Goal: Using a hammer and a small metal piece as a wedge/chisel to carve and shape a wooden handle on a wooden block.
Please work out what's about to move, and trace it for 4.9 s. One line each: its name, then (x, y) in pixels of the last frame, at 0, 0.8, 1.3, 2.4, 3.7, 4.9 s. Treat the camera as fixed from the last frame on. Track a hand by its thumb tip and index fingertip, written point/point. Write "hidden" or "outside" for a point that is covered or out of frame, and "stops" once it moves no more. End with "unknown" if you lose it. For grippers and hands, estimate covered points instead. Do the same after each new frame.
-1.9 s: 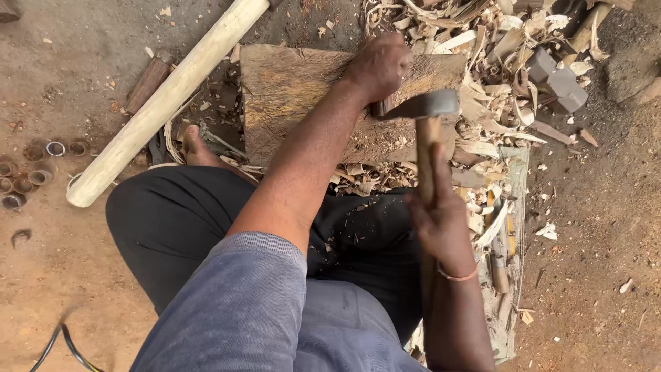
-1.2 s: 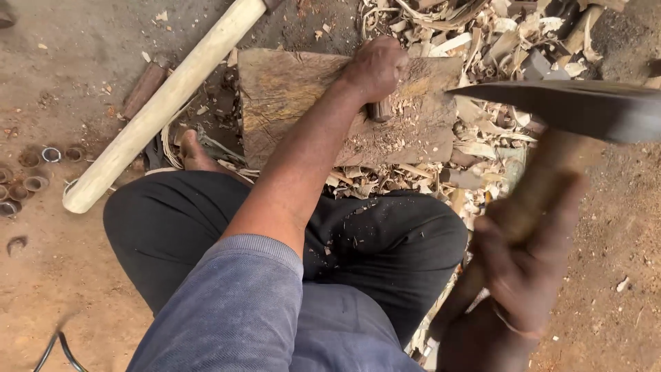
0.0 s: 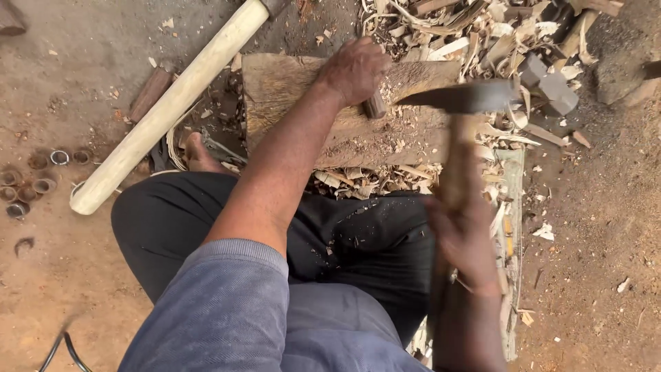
adze hammer with wooden shaft: (458, 165) (578, 153) (572, 146) outside (407, 169) (417, 161)
short dark wooden handle: (372, 97) (362, 82) (345, 104) (363, 84) (334, 102) outside
left hand: (377, 66)/(375, 78) (364, 77)/(353, 40) (376, 97)/(379, 61) (389, 87)/(382, 49) (393, 93)/(378, 53) outside
right hand: (433, 207)/(473, 146) (541, 201)/(584, 154) (538, 162)/(578, 100) (611, 184)/outside (391, 194)/(419, 135) (407, 187)/(429, 130)

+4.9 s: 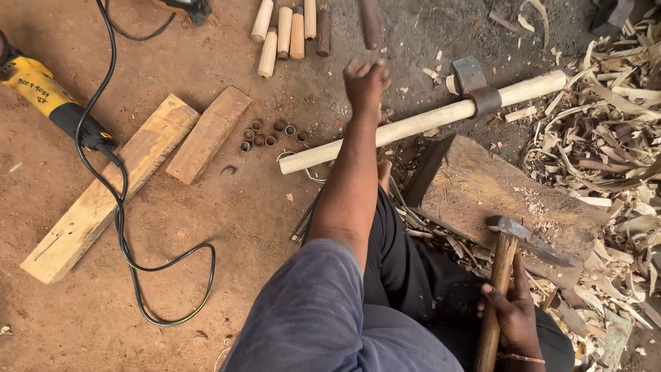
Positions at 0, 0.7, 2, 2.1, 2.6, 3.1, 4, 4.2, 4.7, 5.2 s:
adze hammer with wooden shaft: (501, 271) (510, 270) (504, 279) (504, 281) (499, 280) (500, 282) (502, 276) (502, 276) (498, 264) (557, 244)
short dark wooden handle: hidden hidden (459, 116) (488, 134) (493, 156) (489, 157) (511, 192) (513, 182) (469, 179) (465, 187)
left hand: (383, 58)/(357, 59) (397, 104)/(383, 99) (447, 94)/(465, 97) (479, 116)/(494, 106) (482, 138)/(505, 130) (487, 150)/(499, 130) (498, 197)/(510, 177) (494, 172)/(494, 167) (481, 175)/(479, 170) (486, 173)/(480, 176)
right hand: (485, 287)/(519, 252) (492, 279)/(526, 249) (484, 287)/(514, 253) (483, 287)/(510, 254) (484, 292)/(511, 260) (483, 290)/(513, 258) (514, 198)/(524, 189) (538, 210)/(548, 205) (484, 300)/(510, 260) (535, 301)/(594, 247)

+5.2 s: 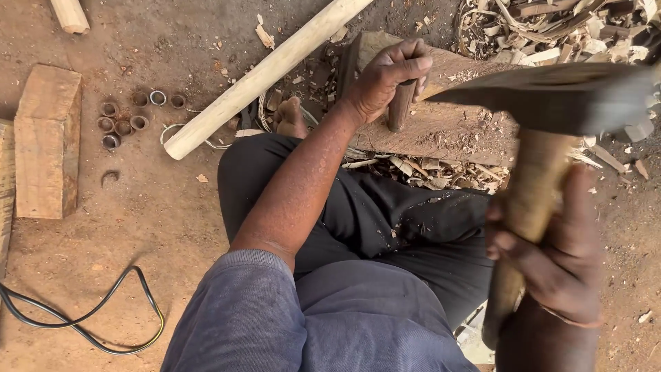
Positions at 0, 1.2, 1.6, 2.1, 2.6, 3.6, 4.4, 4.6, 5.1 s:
adze hammer with wooden shaft: (532, 191) (487, 172) (460, 175) (463, 170) (476, 163) (475, 169) (467, 179) (462, 183) (493, 173)
left hand: (427, 65)/(421, 69) (434, 57)/(426, 71) (436, 55)/(430, 67) (430, 57)/(425, 75) (432, 59)/(430, 75) (442, 63)/(431, 78) (434, 58)/(428, 72) (433, 62)/(428, 81) (434, 66)/(427, 84)
right hand: (503, 242)/(578, 169) (466, 209)/(511, 138) (445, 213)/(474, 145) (452, 204)/(478, 142) (464, 197)/(499, 127) (460, 210)/(502, 141) (453, 212)/(487, 147) (453, 221)/(475, 154) (473, 217)/(516, 143)

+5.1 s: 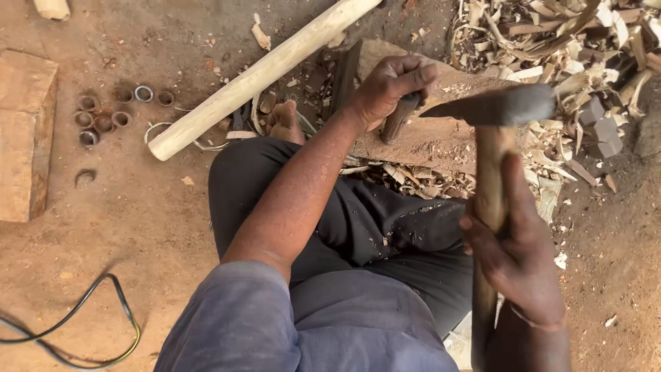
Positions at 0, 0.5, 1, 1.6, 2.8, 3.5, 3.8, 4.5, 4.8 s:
adze hammer with wooden shaft: (494, 186) (481, 195) (479, 195) (471, 193) (526, 191) (462, 179) (512, 195) (492, 186) (467, 181)
short dark wooden handle: (401, 114) (404, 118) (408, 99) (409, 88) (413, 107) (412, 104) (415, 112) stops
left hand: (431, 78)/(421, 94) (439, 87)/(422, 99) (422, 61)/(431, 54) (420, 104)/(435, 44) (429, 90)/(431, 83) (433, 92)/(432, 89) (436, 92)/(437, 87) (437, 92)/(432, 87) (438, 87)/(434, 82)
right hand: (465, 225)/(511, 158) (455, 229)/(501, 160) (461, 219)/(496, 162) (446, 212)/(493, 166) (488, 220)/(561, 164) (444, 209)/(474, 145) (477, 218)/(540, 165) (463, 214)/(513, 153) (447, 213)/(481, 154)

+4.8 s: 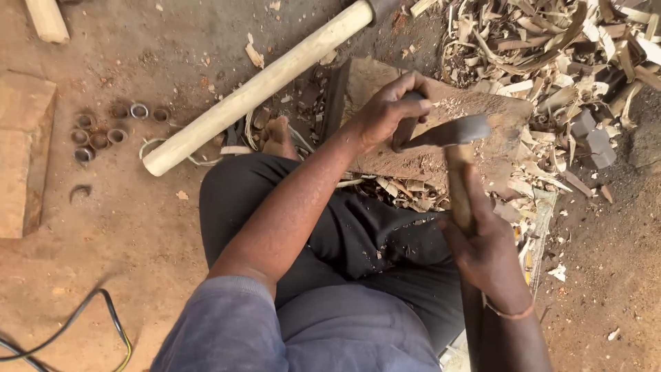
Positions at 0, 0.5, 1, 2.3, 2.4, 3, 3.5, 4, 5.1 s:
adze hammer with wooden shaft: (462, 194) (503, 193) (508, 201) (460, 187) (461, 190) (512, 204) (510, 201) (503, 199) (486, 210)
short dark wooden handle: (407, 122) (407, 120) (409, 124) (411, 118) (409, 120) (424, 109) (445, 95) (393, 100) hidden
left hand: (431, 100)/(429, 94) (428, 88)/(428, 98) (432, 93)/(435, 96) (432, 98)/(424, 101) (434, 96)/(427, 97) (441, 87)/(424, 76) (446, 112)/(443, 87) (403, 96)/(413, 74) unknown
right hand: (443, 226)/(474, 168) (471, 218)/(528, 160) (474, 228)/(538, 171) (441, 213)/(470, 156) (442, 217)/(474, 163) (485, 228)/(532, 178) (476, 219)/(530, 181) (470, 216)/(521, 175) (458, 228)/(509, 193)

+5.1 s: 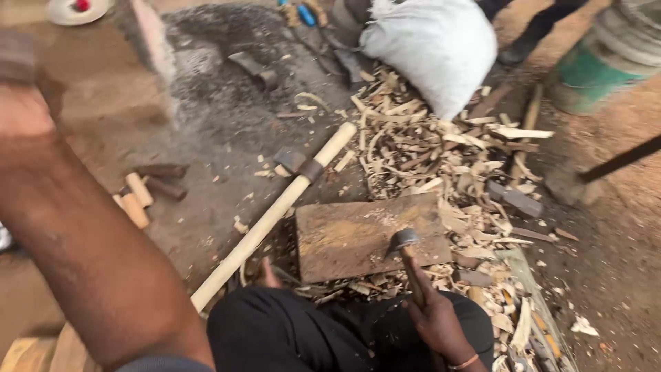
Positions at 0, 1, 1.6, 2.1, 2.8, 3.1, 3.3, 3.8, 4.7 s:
adze hammer with wooden shaft: (416, 277) (415, 274) (409, 272) (489, 263) (504, 264) (456, 246) (549, 330) (516, 269) (411, 277)
short dark wooden handle: (12, 57) hidden (357, 213) (369, 239) (369, 238) (371, 238) (370, 240) (368, 242) (370, 248)
left hand: outside/(4, 41) (369, 246)/(367, 234) (363, 178)/(361, 186) (373, 205)/(371, 201) (371, 206)/(369, 200) (373, 205)/(371, 201) (373, 207)/(374, 205) (368, 206)/(369, 200) (368, 212)/(370, 208)
right hand: (408, 302)/(421, 256) (408, 305)/(414, 261) (407, 310)/(412, 263) (450, 285)/(485, 238) (471, 301)/(469, 276) (437, 284)/(451, 234) (527, 301)/(526, 298) (500, 304)/(514, 263) (407, 304)/(413, 252)

